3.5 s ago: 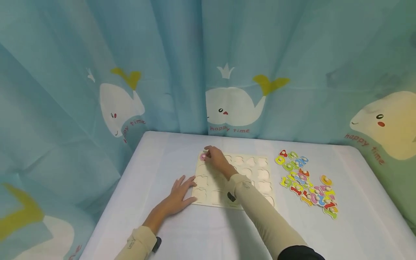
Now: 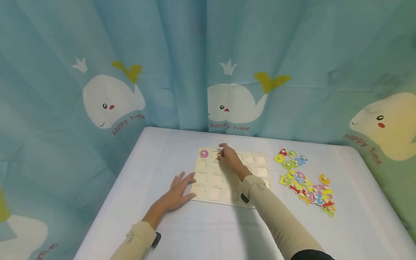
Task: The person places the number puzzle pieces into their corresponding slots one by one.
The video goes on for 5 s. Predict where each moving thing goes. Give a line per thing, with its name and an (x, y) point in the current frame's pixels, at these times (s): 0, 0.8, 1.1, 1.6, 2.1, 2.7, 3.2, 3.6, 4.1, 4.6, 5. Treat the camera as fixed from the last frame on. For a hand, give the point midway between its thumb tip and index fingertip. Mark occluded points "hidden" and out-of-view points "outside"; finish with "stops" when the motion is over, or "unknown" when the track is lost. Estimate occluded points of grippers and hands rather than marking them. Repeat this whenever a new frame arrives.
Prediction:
blue number 2 piece: (300, 162) (300, 162) (300, 162) (300, 162) (300, 160) (301, 159) (267, 152) (242, 156) (227, 157) stops
right hand: (218, 151) (213, 150) (219, 149) (270, 148) (305, 154) (306, 154) (270, 148) (242, 153) (227, 155) (225, 154) (239, 153)

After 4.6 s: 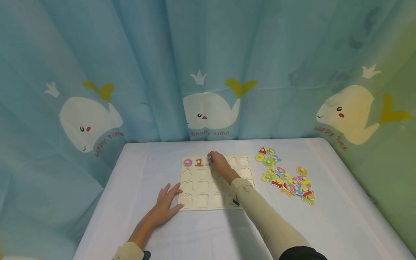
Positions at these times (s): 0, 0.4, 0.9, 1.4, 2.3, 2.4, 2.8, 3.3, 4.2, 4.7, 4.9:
green number 3 piece: (271, 151) (271, 151) (271, 151) (271, 151) (271, 151) (271, 151) (271, 150) (271, 149) (235, 159) (221, 160) (221, 160)
right hand: (209, 159) (222, 157) (245, 152) (266, 150) (277, 150) (277, 150) (271, 148) (271, 146) (235, 155) (220, 158) (220, 158)

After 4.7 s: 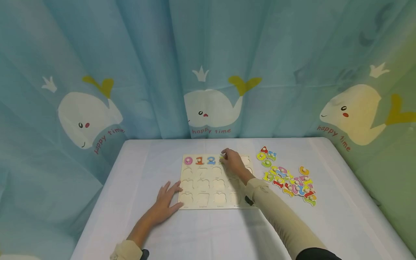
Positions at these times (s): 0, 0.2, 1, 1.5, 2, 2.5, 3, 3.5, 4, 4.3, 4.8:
red number 4 piece: (264, 149) (264, 149) (264, 150) (264, 150) (262, 148) (241, 155) (234, 160) stops
right hand: (221, 157) (220, 157) (252, 145) (265, 147) (263, 144) (242, 152) (234, 158) (233, 159) (233, 159) (233, 159) (241, 155)

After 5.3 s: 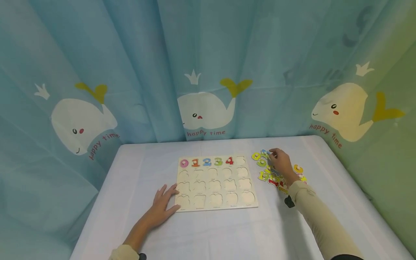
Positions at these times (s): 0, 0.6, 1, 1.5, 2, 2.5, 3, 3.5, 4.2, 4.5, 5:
yellow number 5 piece: (269, 168) (269, 168) (269, 168) (269, 168) (269, 166) (268, 161) (246, 161) (241, 159) stops
right hand: (270, 153) (285, 160) (297, 169) (292, 168) (269, 166) (267, 160) (245, 160) (240, 156) stops

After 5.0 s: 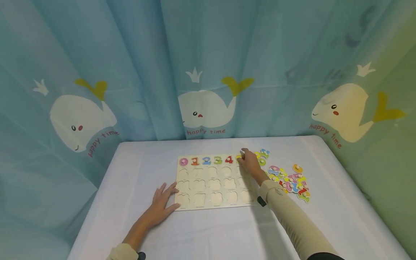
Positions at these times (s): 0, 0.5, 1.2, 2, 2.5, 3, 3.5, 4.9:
orange number 6 piece: (298, 168) (298, 168) (298, 168) (297, 167) (297, 166) (284, 161) (229, 162) (182, 171)
right hand: (240, 155) (241, 156) (265, 153) (287, 161) (297, 164) (284, 158) (228, 161) (181, 171)

